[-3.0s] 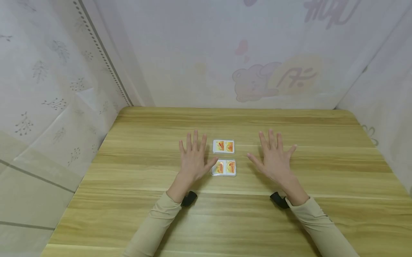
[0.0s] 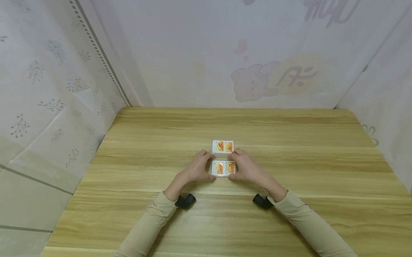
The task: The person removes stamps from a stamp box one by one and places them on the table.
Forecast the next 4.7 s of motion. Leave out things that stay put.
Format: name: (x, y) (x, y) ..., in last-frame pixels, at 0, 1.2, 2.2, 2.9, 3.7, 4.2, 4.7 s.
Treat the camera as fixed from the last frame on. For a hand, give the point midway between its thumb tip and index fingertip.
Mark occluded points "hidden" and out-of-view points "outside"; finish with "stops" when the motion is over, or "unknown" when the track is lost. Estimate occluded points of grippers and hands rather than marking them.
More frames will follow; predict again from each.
clear plastic lid: (224, 168) (240, 167) (257, 167) (271, 168) (282, 168) stops
right hand: (223, 169) (241, 166) (258, 168) (271, 168) (283, 169) stops

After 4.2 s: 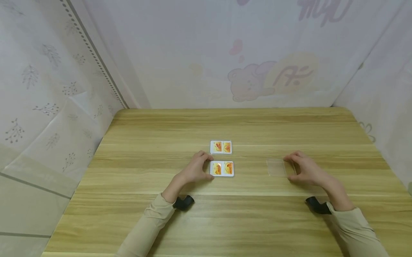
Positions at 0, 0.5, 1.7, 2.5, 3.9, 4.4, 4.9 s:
right hand: (283, 170) (283, 169) (264, 159) (240, 160) (223, 167) stops

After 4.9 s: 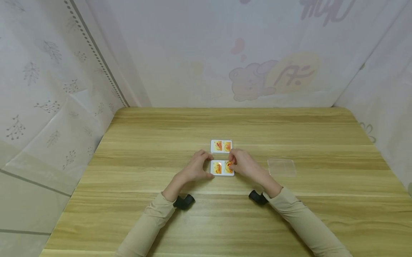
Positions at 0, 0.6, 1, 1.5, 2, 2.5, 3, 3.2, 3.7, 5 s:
yellow and orange stamp: (229, 167) (230, 167) (230, 166) (233, 166) (239, 165) (247, 165) (253, 165) (256, 165) stops
right hand: (225, 166) (226, 164) (227, 163) (231, 161) (237, 160) (245, 160) (251, 160) (254, 160) stops

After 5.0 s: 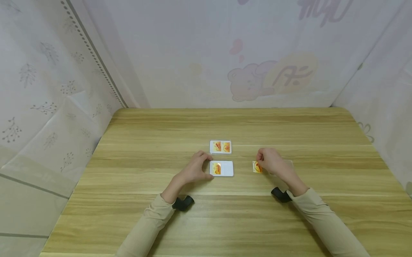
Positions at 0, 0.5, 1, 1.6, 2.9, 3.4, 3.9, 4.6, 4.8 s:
right hand: (255, 162) (254, 161) (245, 161) (235, 161) (215, 165) stops

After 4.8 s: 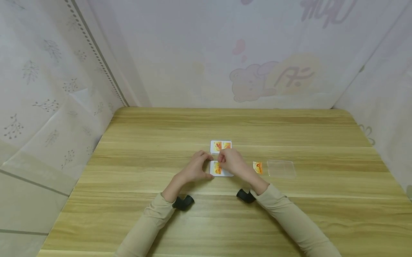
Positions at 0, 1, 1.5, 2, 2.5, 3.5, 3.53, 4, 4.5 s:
yellow and orange stamp: (218, 168) (224, 167) (228, 168) (233, 168) (239, 167) (243, 168) stops
right hand: (215, 165) (220, 163) (225, 163) (230, 163) (236, 162) (241, 162) stops

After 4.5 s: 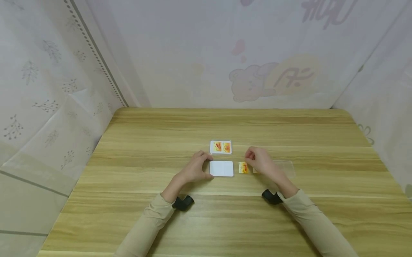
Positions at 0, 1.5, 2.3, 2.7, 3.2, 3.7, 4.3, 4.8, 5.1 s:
right hand: (242, 160) (265, 164) (280, 166) (282, 168) stops

